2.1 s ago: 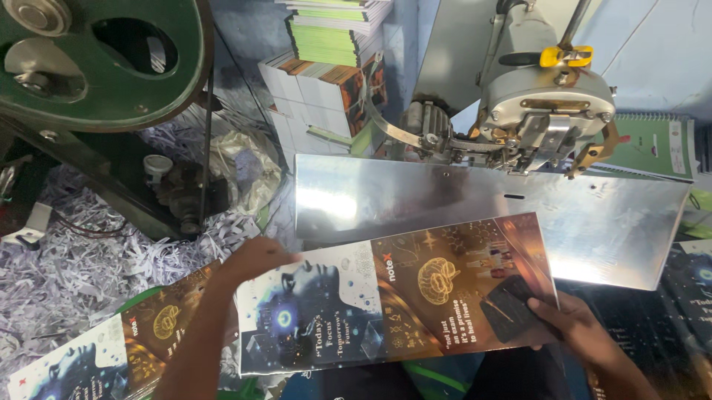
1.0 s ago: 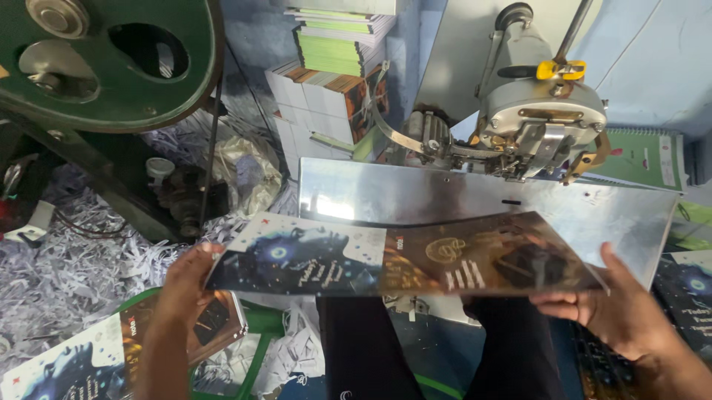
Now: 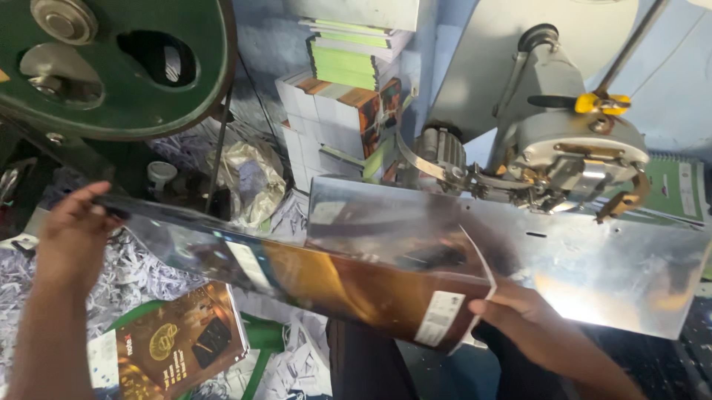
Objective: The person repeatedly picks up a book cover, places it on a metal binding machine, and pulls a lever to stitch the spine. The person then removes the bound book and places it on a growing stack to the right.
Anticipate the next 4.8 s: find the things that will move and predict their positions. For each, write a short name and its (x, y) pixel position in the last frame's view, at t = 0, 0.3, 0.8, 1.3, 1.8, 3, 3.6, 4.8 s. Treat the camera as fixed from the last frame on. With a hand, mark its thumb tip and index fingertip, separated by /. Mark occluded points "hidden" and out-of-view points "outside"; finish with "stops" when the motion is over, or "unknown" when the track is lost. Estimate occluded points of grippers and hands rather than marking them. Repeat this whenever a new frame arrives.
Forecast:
blue and brown double-cover notebook: (284, 270) (243, 207) (284, 207) (346, 232) (391, 236) (427, 245) (458, 251) (507, 263)
left hand: (100, 212)/(108, 190) (41, 147)/(43, 140) (152, 138)/(165, 131) (230, 171)/(238, 163) (274, 177)/(281, 168) (308, 184)/(309, 175) (333, 188)/(334, 177) (371, 209)/(369, 199)
right hand: (479, 303)/(465, 301) (414, 259)/(412, 267) (427, 212)/(426, 223) (490, 232)/(501, 233) (543, 227)/(553, 239) (584, 245)/(594, 216) (621, 246)/(630, 221) (632, 245)/(649, 226)

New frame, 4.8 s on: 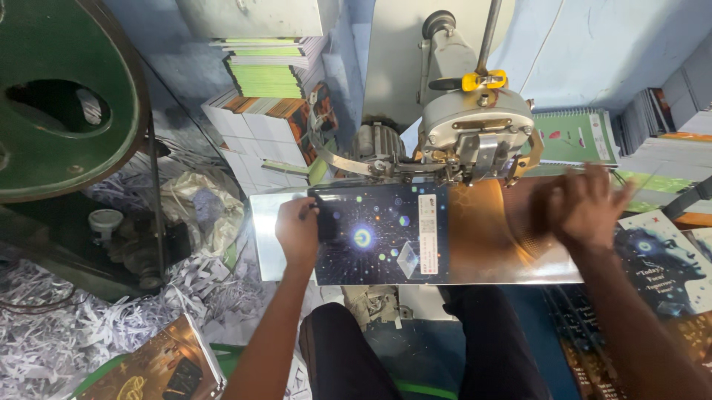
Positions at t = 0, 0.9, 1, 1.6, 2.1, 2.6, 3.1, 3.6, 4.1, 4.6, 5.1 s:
blue and brown double-cover notebook: (449, 234) (492, 230) (496, 232) (529, 230) (549, 230) (577, 229) (590, 228) (599, 231) (635, 238) outside outside
left hand: (314, 210)/(310, 201) (351, 213)/(352, 201) (355, 213)/(357, 202) (387, 216)/(391, 200) (402, 215)/(409, 199) (428, 216)/(435, 199) (438, 214)/(445, 198) (438, 223)/(444, 202) stops
right hand: (554, 195)/(565, 174) (513, 201)/(527, 175) (502, 201)/(519, 183) (511, 206)/(522, 180) (493, 205)/(505, 177) (500, 211)/(506, 182) (510, 208)/(523, 179) (586, 222)/(569, 174) (631, 218)/(627, 190) outside outside

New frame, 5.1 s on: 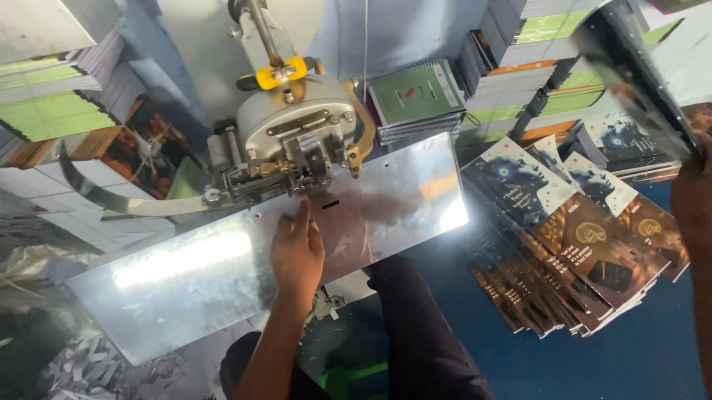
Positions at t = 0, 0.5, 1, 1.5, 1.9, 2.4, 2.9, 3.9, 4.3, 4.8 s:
blue and brown double-cover notebook: (651, 94) (583, 213) (599, 195) (443, 272) stops
left hand: (313, 224)/(306, 199) (316, 225)/(307, 200) (317, 225)/(308, 198) (313, 231)/(297, 204) (270, 243)/(263, 239) (180, 299)/(165, 286) outside outside outside outside
right hand: (680, 161)/(679, 148) (561, 221)/(553, 215) (548, 178)/(549, 168) (421, 179)/(415, 162) (305, 236)/(285, 223) (201, 273)/(170, 249) (165, 260)/(156, 226) (164, 262)/(154, 229) (138, 347)/(135, 314) (191, 391)/(188, 384)

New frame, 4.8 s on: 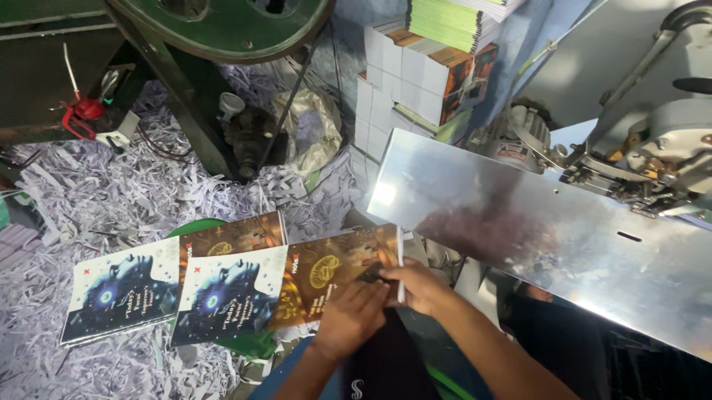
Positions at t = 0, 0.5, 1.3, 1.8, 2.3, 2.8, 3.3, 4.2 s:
blue and brown double-cover notebook: (280, 288) (364, 309) (447, 318) (470, 318) (512, 328) (501, 323) (536, 298) (597, 115)
left hand: (381, 313)/(384, 285) (415, 295)/(410, 275) (466, 271)/(459, 255) (479, 271)/(473, 258) (362, 247)/(339, 254) (308, 304)/(301, 305) (272, 258)/(277, 241) (172, 87)/(173, 73)
right hand: (382, 271)/(378, 264) (463, 322)/(456, 306) (567, 338)/(565, 303) (588, 363)/(571, 363) (612, 370)/(595, 369) (611, 371)/(595, 375) (660, 340)/(628, 350) (564, 308)/(544, 301)

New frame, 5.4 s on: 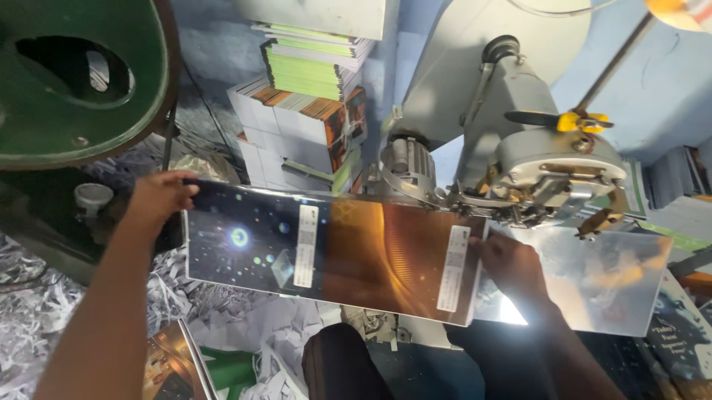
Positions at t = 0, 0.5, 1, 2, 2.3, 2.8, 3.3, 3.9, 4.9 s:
blue and brown double-cover notebook: (328, 250) (374, 255) (388, 260) (438, 264) (443, 265) (471, 267) (480, 272) (536, 280) (584, 285)
left hand: (192, 193)/(194, 179) (245, 202)/(246, 189) (259, 205)/(260, 193) (308, 211)/(301, 197) (313, 212)/(307, 196) (339, 216)/(333, 201) (346, 223)/(333, 208) (385, 238)/(388, 227) (429, 244)/(435, 233)
right hand: (476, 242)/(482, 250) (522, 248)/(539, 223) (534, 251)/(543, 217) (584, 253)/(594, 219) (591, 253)/(600, 219) (618, 253)/(630, 221) (630, 254)/(645, 227) (554, 253)/(565, 230) (554, 255)/(563, 227)

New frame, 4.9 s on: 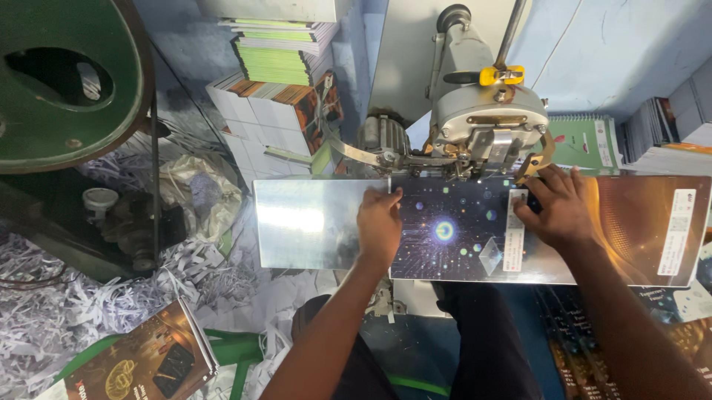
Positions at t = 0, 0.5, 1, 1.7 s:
blue and brown double-cover notebook: (541, 229) (555, 227) (587, 232) (610, 237)
left hand: (395, 202)/(401, 191) (408, 202)/(415, 190) (436, 206)/(444, 192) (454, 209)/(462, 195)
right hand: (517, 205)/(526, 178) (526, 203)/(539, 169) (498, 211)/(506, 175) (535, 218)/(538, 184)

